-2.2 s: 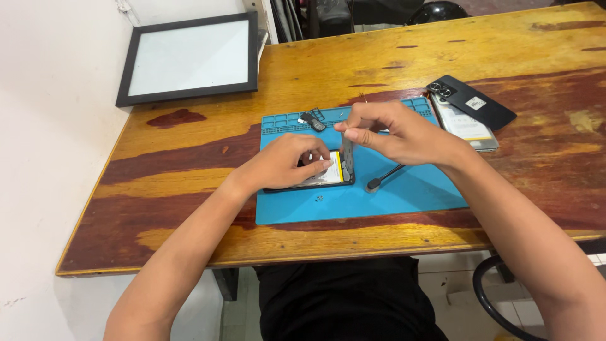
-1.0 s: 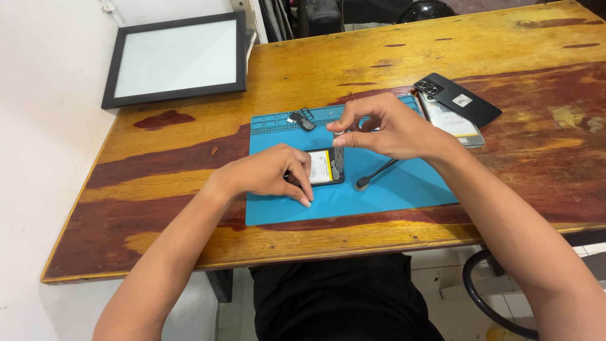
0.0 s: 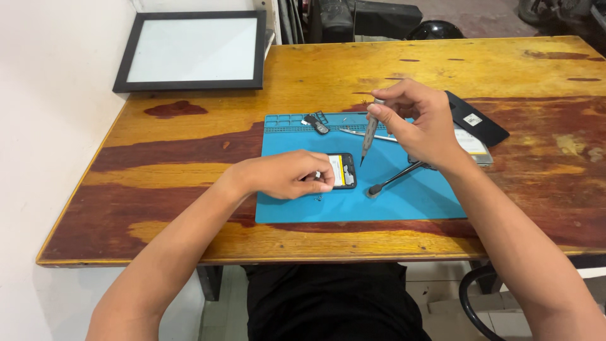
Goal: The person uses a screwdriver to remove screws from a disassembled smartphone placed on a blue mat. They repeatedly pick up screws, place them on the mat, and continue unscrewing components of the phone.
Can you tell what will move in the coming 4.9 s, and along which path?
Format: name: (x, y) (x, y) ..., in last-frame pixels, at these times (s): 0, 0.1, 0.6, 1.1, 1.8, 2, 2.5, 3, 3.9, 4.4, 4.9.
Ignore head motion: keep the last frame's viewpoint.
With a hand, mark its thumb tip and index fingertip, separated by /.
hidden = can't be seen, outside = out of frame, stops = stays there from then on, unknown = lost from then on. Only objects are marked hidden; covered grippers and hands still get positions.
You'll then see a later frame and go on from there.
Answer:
grey precision screwdriver: (370, 131) (369, 130) (360, 120) (357, 117) (354, 120) (354, 120) (353, 121) (353, 120) (361, 131) (358, 133) (351, 135)
tiny screw: hidden hidden (329, 135) (323, 127) (319, 129) (320, 130) (318, 130) (321, 131) (353, 157) (352, 160) hidden
left hand: (327, 193)/(326, 187) (330, 185)/(329, 182) (329, 132)/(321, 149) (321, 121)/(314, 144) (317, 117)/(318, 140) (318, 117)/(319, 140) (317, 116)/(318, 141) (318, 117)/(320, 141) (333, 180)/(334, 146) (335, 187)/(336, 154) (326, 162)/(328, 153)
right hand: (372, 110)/(376, 100) (371, 112)/(375, 100) (377, 106)/(389, 92) (373, 111)/(388, 98) (368, 116)/(382, 104) (369, 115)/(383, 104) (368, 116)/(382, 105) (367, 114)/(380, 103) (356, 113)/(367, 101) (354, 120)/(364, 110) (356, 122)/(353, 115)

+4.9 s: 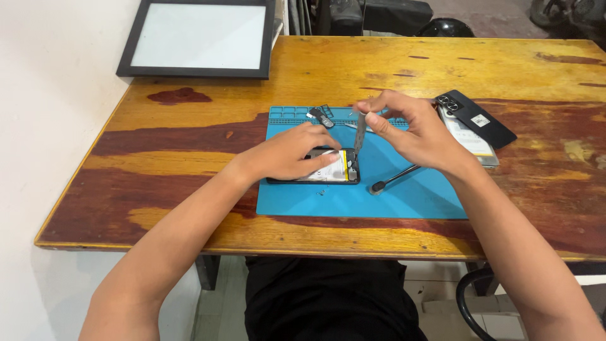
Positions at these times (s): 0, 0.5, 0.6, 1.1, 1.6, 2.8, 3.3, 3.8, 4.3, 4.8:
grey precision screwdriver: (361, 134) (367, 132) (366, 134) (365, 136) (367, 136) (374, 100) (353, 114) stops
left hand: (333, 160)/(335, 151) (282, 118)/(289, 109) (287, 123)/(294, 113) (314, 191)/(324, 187) (316, 206)/(322, 197) (317, 111)/(321, 128) (313, 108)/(323, 125) (313, 108)/(322, 128) (315, 109)/(323, 129) (303, 93)/(323, 115)
right hand: (367, 120)/(364, 113) (376, 117)/(380, 119) (375, 119)/(377, 120) (373, 124)/(375, 119) (368, 123)/(380, 117) (395, 92)/(410, 83) (373, 114)/(388, 103) (372, 114)/(386, 105) (374, 113)/(388, 102) (376, 111)/(389, 101)

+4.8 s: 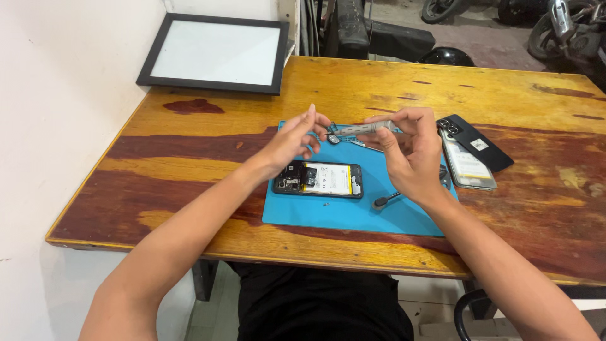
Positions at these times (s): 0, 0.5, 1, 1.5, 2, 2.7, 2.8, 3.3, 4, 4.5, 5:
grey precision screwdriver: (361, 129) (355, 129) (285, 135) (276, 138) (275, 138) (273, 150) (273, 150) (273, 152) (266, 157) (275, 156) (275, 157)
tiny screw: (327, 134) (322, 136) (279, 162) (271, 164) (270, 164) hidden hidden hidden hidden hidden hidden
left hand: (312, 108)/(329, 129) (289, 146)/(292, 138) (277, 161)/(253, 158) (272, 166)/(250, 160) (271, 166)/(250, 158) (270, 164)/(250, 158) (271, 165)/(251, 158) (271, 164)/(252, 159) (270, 163)/(252, 157) (258, 187)/(253, 163) (274, 186)/(257, 170)
right hand: (381, 129)/(394, 120) (372, 127)/(386, 115) (284, 118)/(281, 103) (274, 121)/(274, 110) (274, 122)/(274, 111) (271, 134)/(266, 123) (271, 133)/(266, 123) (270, 134)/(271, 133) (261, 144)/(260, 135) (278, 140)/(283, 137) (272, 143)/(273, 139)

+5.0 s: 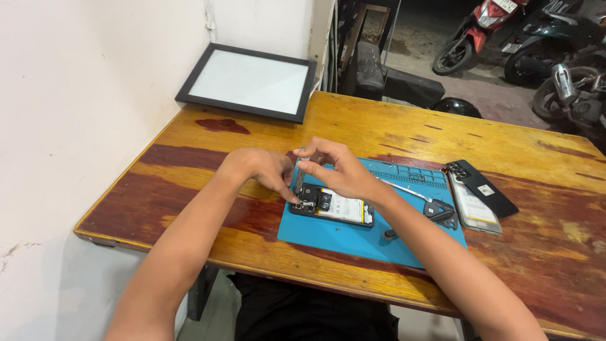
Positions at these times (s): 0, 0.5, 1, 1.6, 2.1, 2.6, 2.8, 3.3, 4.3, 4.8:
grey precision screwdriver: (300, 178) (302, 175) (337, 189) (351, 188) (361, 172) (362, 172) (363, 166) (364, 168) (361, 170) (380, 169)
tiny screw: hidden hidden hidden hidden (343, 197) (339, 197) (336, 191) (335, 188) (335, 186) (369, 192)
left hand: (293, 205)/(277, 188) (291, 205)/(282, 187) (295, 215)/(305, 174) (319, 203)/(326, 190) (338, 211)/(341, 208) (338, 206)/(336, 203) (336, 202)/(340, 200) (334, 197)/(337, 194) (335, 195)/(335, 194) (355, 221)/(365, 159)
right hand: (300, 165)/(300, 162) (300, 160)/(307, 154) (334, 170)/(338, 165) (350, 168)/(354, 165) (375, 143)/(378, 145) (379, 145)/(384, 146) (380, 147)/(386, 145) (375, 156)/(384, 149) (368, 162)/(377, 153) (378, 153)/(387, 148)

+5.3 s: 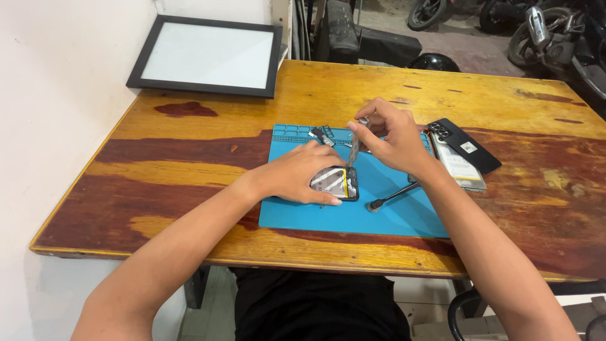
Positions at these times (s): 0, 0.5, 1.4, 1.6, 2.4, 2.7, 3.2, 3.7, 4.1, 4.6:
grey precision screwdriver: (355, 145) (355, 147) (349, 154) (351, 153) (351, 158) (352, 155) (354, 142) (355, 122) (354, 125) (350, 124)
tiny screw: hidden hidden hidden hidden (321, 208) (323, 212) (319, 170) (317, 134) (320, 137) (316, 133)
left hand: (335, 208)/(344, 168) (338, 209)/(346, 176) (333, 208)/(343, 176) (335, 208)/(343, 177) (309, 216)/(316, 202) (320, 215)/(321, 209) (336, 174)/(331, 178) (314, 131)/(314, 146) (315, 133)/(317, 148) (313, 128)/(316, 143)
right hand: (353, 127)/(360, 122) (351, 129)/(359, 124) (347, 142)/(343, 135) (351, 141)/(353, 134) (350, 145)/(351, 141) (350, 138)/(350, 130) (360, 125)/(361, 118) (369, 117)/(375, 109) stops

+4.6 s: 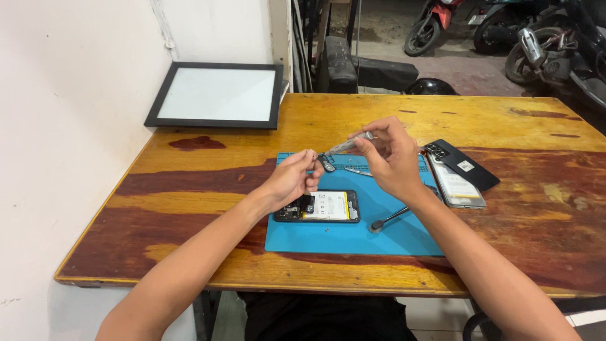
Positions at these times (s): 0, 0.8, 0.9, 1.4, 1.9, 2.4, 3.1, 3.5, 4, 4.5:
grey precision screwdriver: (345, 145) (345, 144) (345, 145) (345, 144) (345, 142) (346, 143) (334, 151) (301, 166) (295, 161) (295, 162)
tiny screw: (314, 154) (315, 155) (315, 156) (315, 156) (315, 154) (316, 155) (314, 175) (304, 194) (293, 188) hidden
left hand: (311, 150)/(315, 164) (312, 152)/(316, 163) (311, 151)/(315, 163) (310, 150)/(316, 162) (311, 149)/(316, 162) (311, 148)/(317, 161) (288, 123)/(306, 141) (286, 180)/(277, 166) (283, 191)/(270, 173) (288, 189)/(272, 172)
right hand: (359, 140)/(367, 133) (360, 139)/(369, 131) (360, 138)/(368, 129) (359, 138)/(367, 130) (360, 138)/(369, 130) (360, 138)/(369, 129) (344, 139)/(348, 125) (293, 159)/(296, 146) (290, 149)/(295, 139) (286, 153)/(299, 141)

